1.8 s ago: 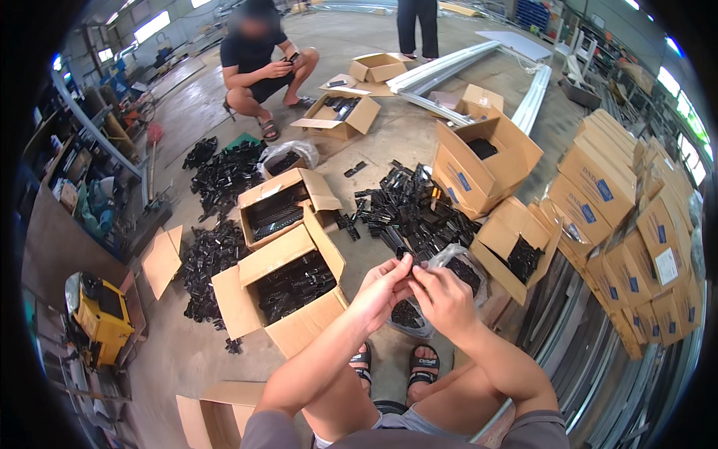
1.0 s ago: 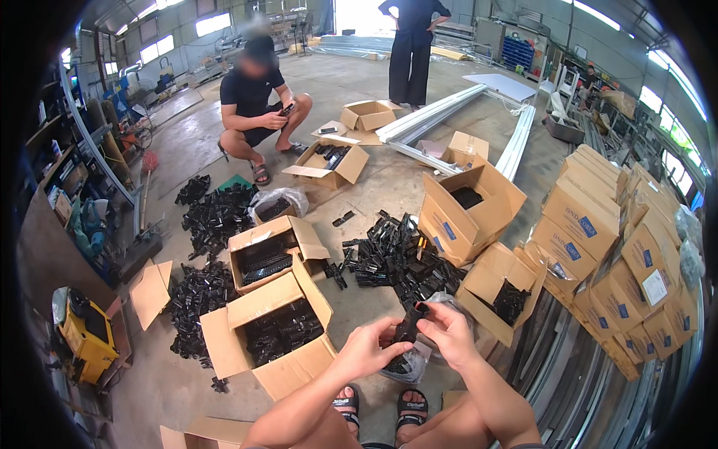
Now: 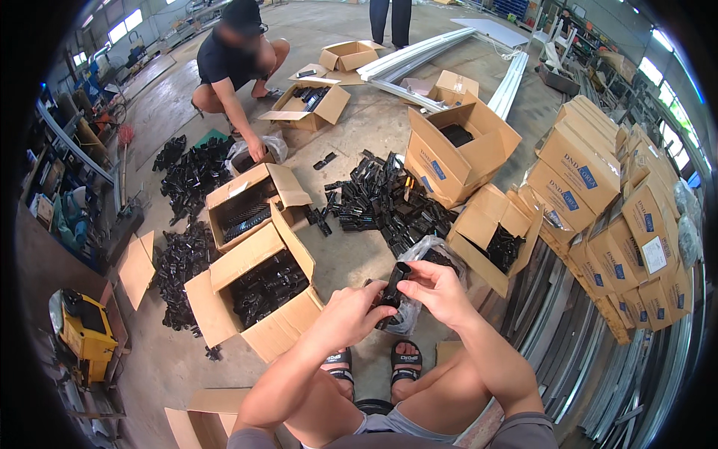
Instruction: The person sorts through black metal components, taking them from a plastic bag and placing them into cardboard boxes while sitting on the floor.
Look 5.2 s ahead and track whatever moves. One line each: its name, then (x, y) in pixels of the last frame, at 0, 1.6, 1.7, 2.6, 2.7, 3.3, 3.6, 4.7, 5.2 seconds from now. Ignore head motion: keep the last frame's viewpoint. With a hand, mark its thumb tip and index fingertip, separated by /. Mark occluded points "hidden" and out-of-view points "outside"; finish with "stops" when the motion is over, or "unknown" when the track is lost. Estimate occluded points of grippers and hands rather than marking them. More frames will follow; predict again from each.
black metal pipe joint clamp: (392, 292) (363, 276) (369, 276) (378, 282) (380, 280) (383, 282) (381, 286) (385, 277) (395, 283)
left hand: (395, 311)/(385, 289) (353, 304)/(361, 262) (355, 303)/(363, 261) (365, 301)/(373, 258) (366, 300)/(374, 258) (363, 303)/(370, 259) (363, 305)/(372, 260) (381, 307)/(383, 262) (390, 310)/(393, 265)
right hand: (400, 284)/(397, 268) (436, 279)/(437, 274) (434, 281)/(436, 276) (441, 282)/(437, 281) (442, 277)/(435, 274) (406, 276)/(403, 270) (389, 280)/(390, 275) (410, 258)/(403, 247) (420, 259)/(412, 247)

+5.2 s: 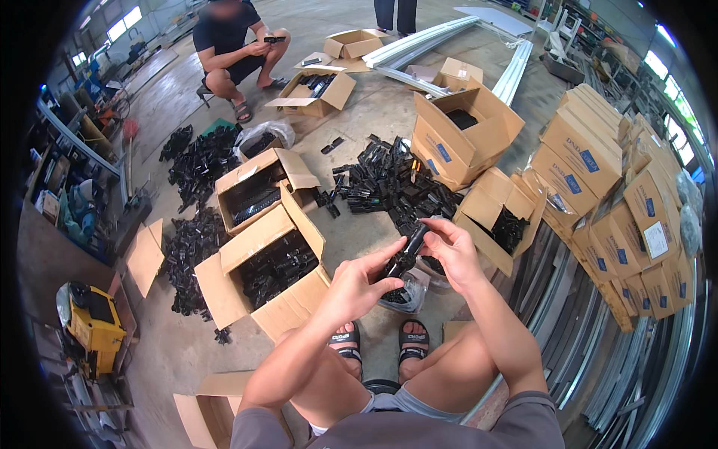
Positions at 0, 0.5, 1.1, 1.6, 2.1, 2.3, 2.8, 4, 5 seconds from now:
black metal pipe joint clamp: (404, 256) (401, 261) (364, 239) (366, 237) (371, 240) (367, 240) (372, 226) (388, 237) (383, 242)
left hand: (399, 282)/(402, 238) (398, 288)/(399, 241) (362, 258)/(351, 224) (363, 256)/(354, 225) (367, 257)/(360, 227) (364, 259)/(357, 227) (373, 253)/(356, 211) (389, 266)/(375, 214) (386, 274)/(374, 221)
right hand: (427, 232)/(420, 222) (421, 229)/(415, 226) (395, 288)/(395, 288) (393, 293)/(392, 293) (392, 297)/(393, 294) (390, 294)/(392, 291) (400, 221)/(401, 215) (406, 225)/(409, 223) (401, 224)/(404, 231)

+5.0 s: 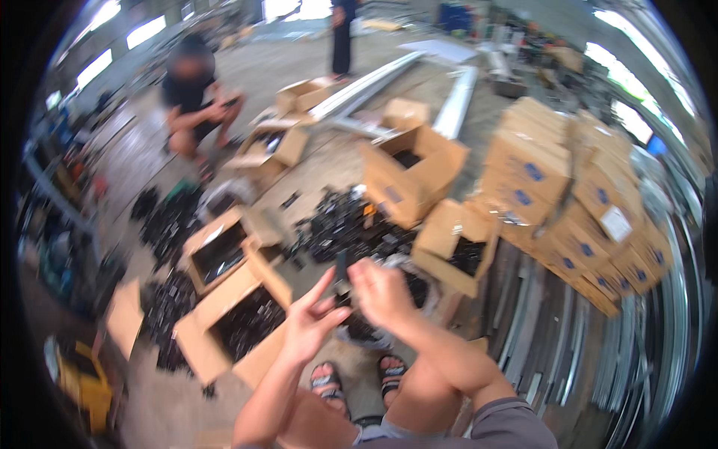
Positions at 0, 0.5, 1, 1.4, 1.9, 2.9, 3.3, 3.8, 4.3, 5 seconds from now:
black metal pipe joint clamp: (342, 286) (359, 276) (246, 339) (255, 336) hidden hidden hidden hidden hidden hidden
black metal pipe joint clamp: hidden hidden hidden hidden hidden hidden hidden (372, 266) (350, 266) (364, 276)
left hand: (348, 315)/(332, 269) (351, 312)/(335, 264) (240, 357)/(235, 341) (246, 336)/(238, 330) (260, 335)/(242, 327) (349, 293)/(349, 285) (360, 313)/(361, 303) (359, 309)/(360, 298) (347, 266)/(358, 269) (372, 294)/(358, 274)
right hand: (355, 269)/(359, 275) (380, 265)/(380, 286) (373, 276)/(374, 290) (366, 279)/(368, 289) (371, 282)/(370, 289) (369, 269)/(374, 265) (366, 269)/(372, 259) (370, 274)/(373, 266) (352, 274)/(357, 274) (373, 275)/(371, 267)

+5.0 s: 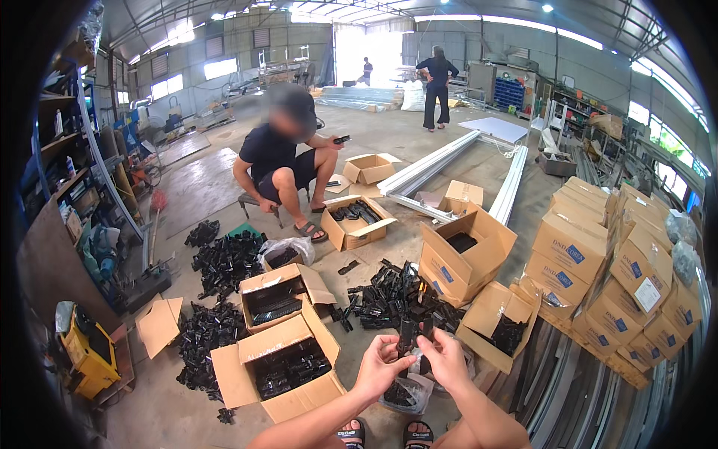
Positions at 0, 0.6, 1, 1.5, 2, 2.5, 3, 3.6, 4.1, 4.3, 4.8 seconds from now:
black metal pipe joint clamp: (413, 340) (418, 354) (428, 357) (422, 359) (421, 367) (422, 365) (423, 367) (412, 367) (413, 370) (413, 370) (408, 364)
left hand: (417, 357)/(407, 339) (420, 366)/(413, 344) (427, 376)/(423, 353) (421, 379)/(424, 374) (418, 389)/(422, 375) (416, 393)/(421, 377) (421, 391)/(419, 362) (412, 389)/(407, 350) (413, 391)/(408, 350) (412, 391)/(409, 351) (395, 386)/(412, 346)
right hand: (421, 339)/(419, 333) (419, 354)/(418, 349) (426, 352)/(427, 355) (422, 352)/(425, 347) (426, 352)/(428, 338) (425, 352)/(428, 336) (424, 351)/(427, 340) (426, 348)/(422, 335) (425, 348)/(418, 341) (425, 348)/(417, 342) (453, 348)/(452, 347)

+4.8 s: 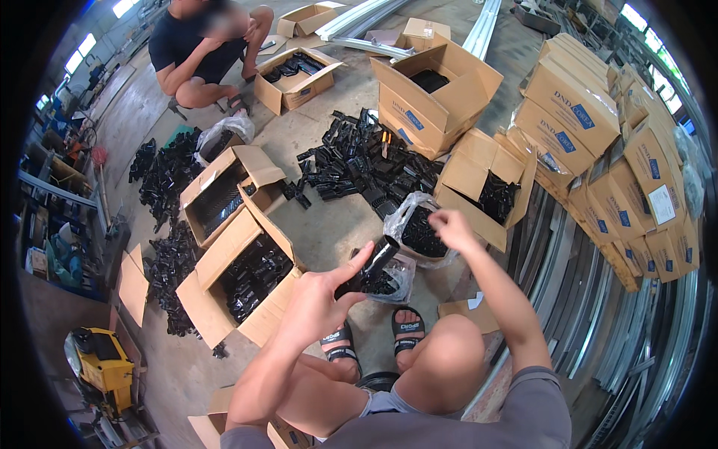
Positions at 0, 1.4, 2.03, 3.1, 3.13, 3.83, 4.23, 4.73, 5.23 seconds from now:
black metal pipe joint clamp: (366, 269) (367, 262) (356, 257) (371, 268) (371, 268) (376, 270) (381, 276) (377, 272) (366, 278)
left hand: (356, 301)/(367, 244) (349, 285)/(357, 234) (342, 278)/(348, 238) (372, 299)/(361, 244) (374, 299)/(362, 244) (376, 309)/(365, 254) (379, 314)/(367, 256) (384, 308)/(368, 249) (365, 303)/(357, 253)
right hand: (427, 219)/(426, 218) (375, 256)/(375, 252) (368, 242)/(367, 229) (383, 241)/(380, 227) (384, 241)/(381, 228) (398, 238)/(384, 222) (395, 247)/(381, 227) (395, 243)/(386, 229) (376, 251)/(370, 233)

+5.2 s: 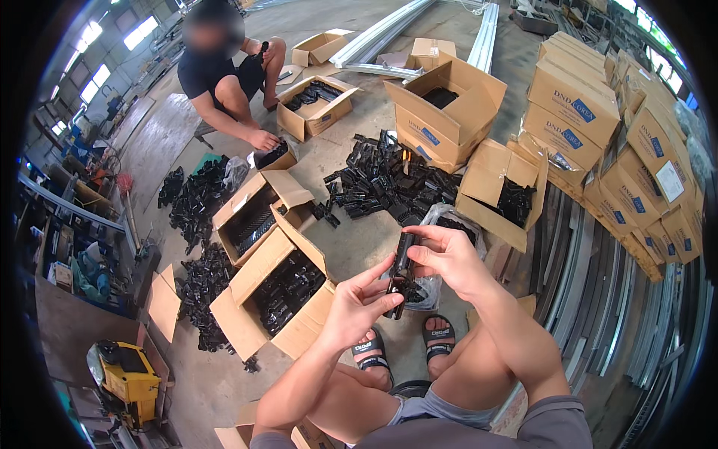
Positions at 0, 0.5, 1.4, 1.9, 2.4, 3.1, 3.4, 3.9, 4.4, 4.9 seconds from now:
black metal pipe joint clamp: (401, 275) (401, 274) (361, 260) (364, 253) (379, 247) (385, 243) (389, 244) (393, 248) (392, 252) (391, 256)
left hand: (400, 298)/(391, 253) (406, 299)/(393, 253) (361, 277)/(346, 245) (364, 269)/(352, 241) (382, 267)/(365, 230) (389, 270)/(372, 228) (393, 273)/(377, 231) (396, 274)/(381, 233) (396, 281)/(380, 237) (395, 285)/(380, 239)
right hand: (409, 248)/(403, 235) (408, 244)/(404, 237) (410, 283)/(408, 282) (408, 283)/(408, 280) (401, 235)/(398, 230) (400, 238)/(399, 227) (404, 239)/(403, 227) (409, 241)/(407, 232) (408, 238)/(413, 242) (411, 245)/(412, 247)

